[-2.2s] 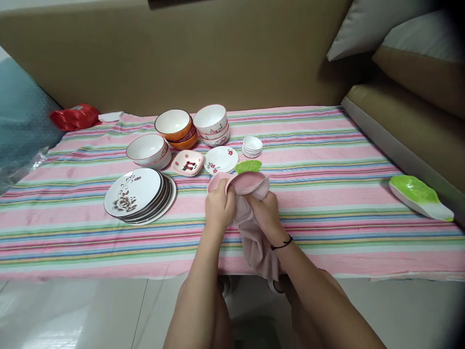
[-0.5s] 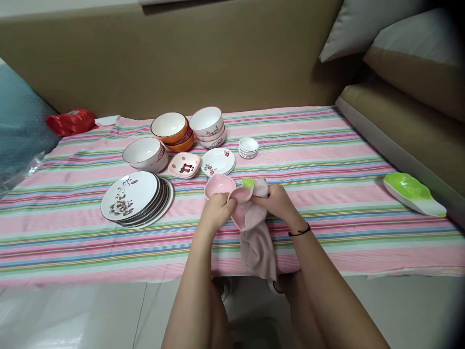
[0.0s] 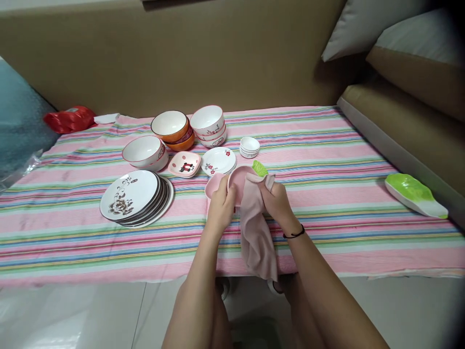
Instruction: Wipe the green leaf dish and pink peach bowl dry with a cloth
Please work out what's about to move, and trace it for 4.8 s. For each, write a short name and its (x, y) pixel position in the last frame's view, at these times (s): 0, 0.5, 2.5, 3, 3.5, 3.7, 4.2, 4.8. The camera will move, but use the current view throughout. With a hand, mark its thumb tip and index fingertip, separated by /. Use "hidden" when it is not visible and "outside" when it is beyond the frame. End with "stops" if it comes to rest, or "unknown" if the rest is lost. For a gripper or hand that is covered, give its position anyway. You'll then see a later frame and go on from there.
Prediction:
pink peach bowl with green leaf: (246, 182) (251, 184) (240, 181) (238, 182) (236, 182) (235, 182) (232, 181) (247, 183)
left hand: (234, 184)/(238, 178) (239, 192)/(245, 187) (228, 180)/(232, 181) unknown
right hand: (258, 180)/(266, 197) (257, 180)/(261, 179) (249, 187)/(260, 197) (251, 192)/(258, 199) (252, 188)/(258, 193) (253, 189)/(258, 197) (256, 193)/(254, 190) (248, 191)/(254, 193)

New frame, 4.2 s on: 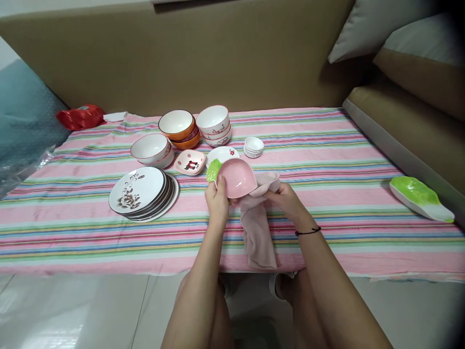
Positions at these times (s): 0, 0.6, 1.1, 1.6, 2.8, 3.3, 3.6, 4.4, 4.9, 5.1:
pink peach bowl with green leaf: (236, 178) (251, 181) (244, 179) (241, 179) (236, 177) (235, 177) (238, 178) (241, 182) stops
left hand: (223, 174)/(224, 187) (241, 182)/(242, 173) (231, 177)/(235, 177) (226, 174)/(225, 189) (225, 171)/(224, 185) (226, 172)/(223, 184) unknown
right hand: (260, 191)/(257, 189) (251, 189)/(257, 191) (252, 185)/(264, 196) (252, 188)/(265, 198) (256, 191)/(268, 199) (254, 191)/(267, 199) (254, 191)/(259, 193) (250, 193)/(254, 192) stops

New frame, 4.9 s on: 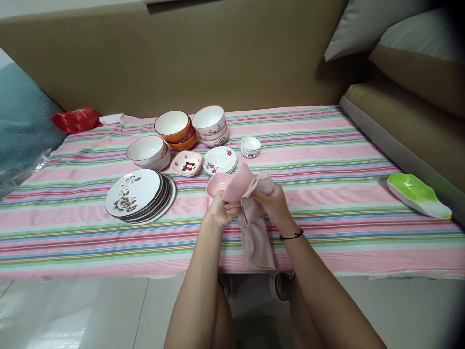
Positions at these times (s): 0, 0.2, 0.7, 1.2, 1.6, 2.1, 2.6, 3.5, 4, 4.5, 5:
pink peach bowl with green leaf: (238, 183) (239, 183) (238, 181) (239, 183) (241, 182) (244, 184) (242, 183) (243, 184) (256, 197) (237, 182) (239, 180)
dusty pink cloth: (256, 225) (255, 225) (255, 225) (255, 225) (255, 225) (255, 227) (255, 227) (256, 227) (257, 239) (255, 225) (255, 223)
left hand: (235, 189)/(231, 194) (237, 188)/(230, 195) (236, 179)/(234, 189) (238, 180)/(237, 189) (240, 183)/(235, 191) (242, 180)/(242, 186) (240, 179)/(237, 187) (241, 180)/(241, 184) (249, 184)/(240, 197) (235, 178)/(235, 181) (239, 179)/(238, 183)
right hand: (247, 193)/(252, 192) (247, 192)/(252, 193) (248, 191)/(253, 193) (249, 192)/(255, 193) (249, 195)/(253, 191) (255, 187)/(256, 191) (245, 196)/(252, 193) (248, 196)/(252, 192) (269, 172)/(266, 184) (253, 184)/(252, 181) (247, 190)/(250, 183)

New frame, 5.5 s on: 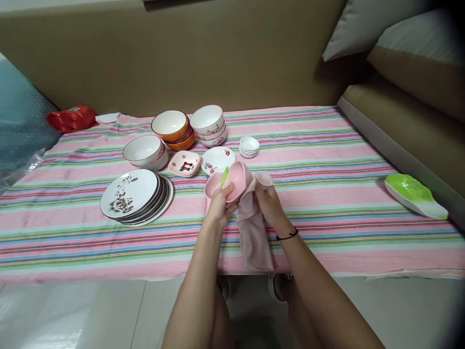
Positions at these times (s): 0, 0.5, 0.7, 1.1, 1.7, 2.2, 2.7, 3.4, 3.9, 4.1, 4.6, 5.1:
right hand: (249, 184)/(248, 187) (251, 182)/(249, 188) (241, 197)/(246, 189) (246, 183)/(249, 188) (253, 178)/(254, 180) (249, 182)/(254, 187) (255, 186)/(263, 193) (247, 187)/(260, 198) (246, 188)/(261, 197) (246, 188)/(262, 197) (249, 184)/(254, 192) (248, 183)/(254, 190)

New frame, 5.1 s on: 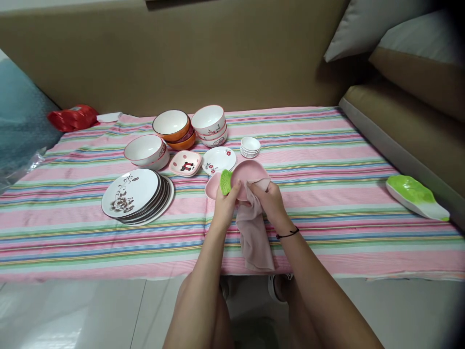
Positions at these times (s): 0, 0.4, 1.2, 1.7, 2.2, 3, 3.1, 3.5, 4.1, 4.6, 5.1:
pink peach bowl with green leaf: (246, 179) (248, 182) (247, 182) (256, 172) (247, 187) (259, 172) (259, 174) (247, 192) (246, 192) (251, 180) (255, 179)
left hand: (241, 179)/(237, 178) (240, 178)/(236, 185) (232, 175)/(234, 183) (243, 183)/(243, 186) (227, 178)/(233, 184) (243, 182)/(247, 176) (241, 180)/(246, 174) (244, 183)/(249, 179) (239, 181)/(245, 187) unknown
right hand: (249, 183)/(255, 190) (252, 183)/(267, 194) (254, 184)/(266, 190) (251, 183)/(259, 188) (255, 184)/(273, 191) (253, 181)/(258, 189) (253, 182)/(262, 192) (254, 186)/(272, 196) (253, 187)/(270, 195) (249, 185)/(260, 193) (251, 185)/(257, 191)

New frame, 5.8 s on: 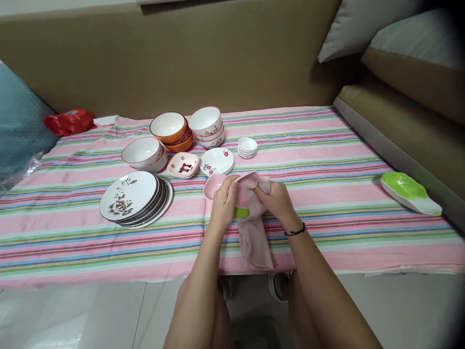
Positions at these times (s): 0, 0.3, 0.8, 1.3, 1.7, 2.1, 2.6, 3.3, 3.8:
pink peach bowl with green leaf: (246, 191) (248, 180) (256, 178) (246, 191) (246, 187) (244, 186) (246, 191) (245, 207) (249, 179)
left hand: (236, 182)/(243, 178) (226, 178)/(234, 170) (238, 183)/(239, 171) (236, 180)/(244, 179) (231, 178)/(240, 179) (227, 177)/(233, 189) (235, 178)/(237, 193) (244, 184)/(236, 201) (238, 179)/(237, 169)
right hand: (252, 186)/(265, 198) (247, 187)/(257, 198) (248, 188)/(255, 186) (251, 188)/(268, 200) (251, 189)/(262, 198) (244, 194)/(254, 201) (253, 190)/(263, 200) (249, 193)/(262, 203) (244, 190)/(249, 186)

